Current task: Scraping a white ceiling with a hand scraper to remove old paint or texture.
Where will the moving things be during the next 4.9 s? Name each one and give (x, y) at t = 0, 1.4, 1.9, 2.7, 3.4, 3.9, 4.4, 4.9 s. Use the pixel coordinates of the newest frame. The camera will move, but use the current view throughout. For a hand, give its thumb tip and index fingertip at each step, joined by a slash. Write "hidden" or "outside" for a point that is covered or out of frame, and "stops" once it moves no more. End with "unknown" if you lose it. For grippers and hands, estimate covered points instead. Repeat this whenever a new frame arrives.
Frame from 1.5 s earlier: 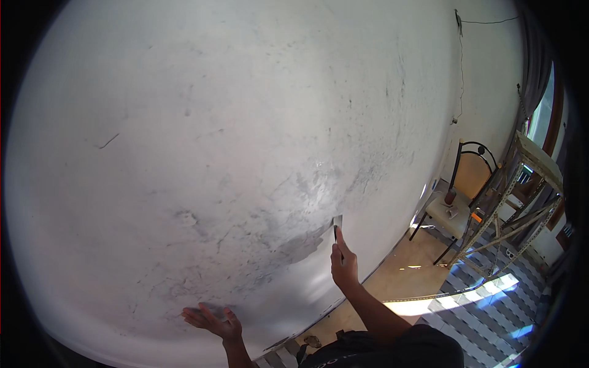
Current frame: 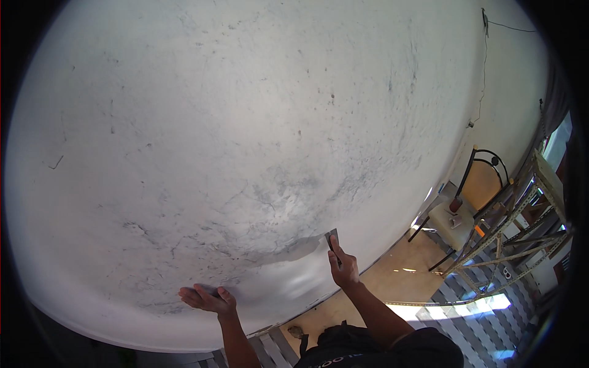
metal hand scraper with black handle: (332, 243) (388, 167) (386, 176) (402, 140) (409, 118) (410, 111) (409, 107) (408, 103)
left hand: (219, 288)/(191, 283) (289, 251)/(263, 241) (293, 242)/(271, 234) (294, 241)/(275, 232) stops
right hand: (330, 253)/(332, 235) (385, 179)/(387, 159) (384, 187)/(384, 169) (402, 149)/(399, 133) (409, 127)/(408, 106) (410, 124)/(408, 100) (408, 123)/(407, 101) (409, 119)/(408, 97)

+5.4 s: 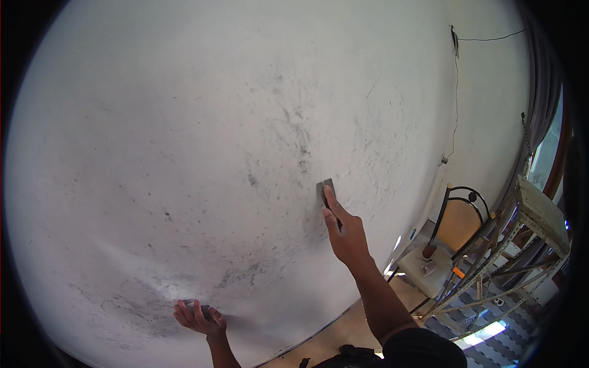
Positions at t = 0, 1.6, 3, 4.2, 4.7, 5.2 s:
metal hand scraper with black handle: (328, 197) (366, 161) (372, 190) (392, 182) (396, 168) (400, 182)
left hand: (210, 309)/(192, 301) (270, 274)/(251, 266) unknown
right hand: (325, 210)/(326, 183) (367, 173)/(364, 152) (371, 199)/(372, 181) (394, 186)/(392, 178) (396, 175)/(393, 168) (400, 187)/(398, 176)

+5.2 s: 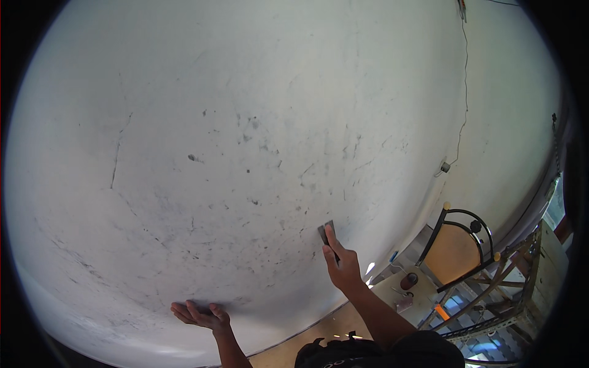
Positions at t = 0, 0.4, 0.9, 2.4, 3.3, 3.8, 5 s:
metal hand scraper with black handle: (329, 237) (329, 229) (333, 202) (340, 188) (331, 227) (330, 223) (334, 223)
right hand: (324, 247)/(328, 225) (325, 241)/(328, 218) (329, 217)/(332, 193) (337, 207)/(341, 179) (328, 238)/(330, 215) stops

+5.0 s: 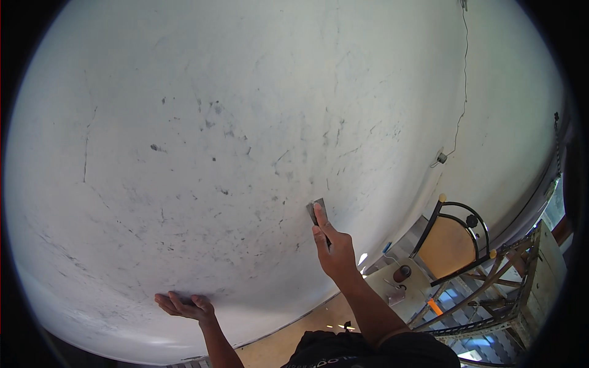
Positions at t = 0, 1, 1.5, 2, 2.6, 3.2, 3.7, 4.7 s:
metal hand scraper with black handle: (318, 216) (315, 215) (312, 202) (303, 220) (289, 232) (261, 196) (245, 240) (129, 218)
right hand: (315, 230)/(317, 205) (310, 229)/(313, 205) (308, 220)/(310, 200) (299, 234)/(302, 212) (285, 242)/(288, 218) (258, 219)/(260, 187) (236, 254)/(252, 221) (130, 238)/(127, 197)

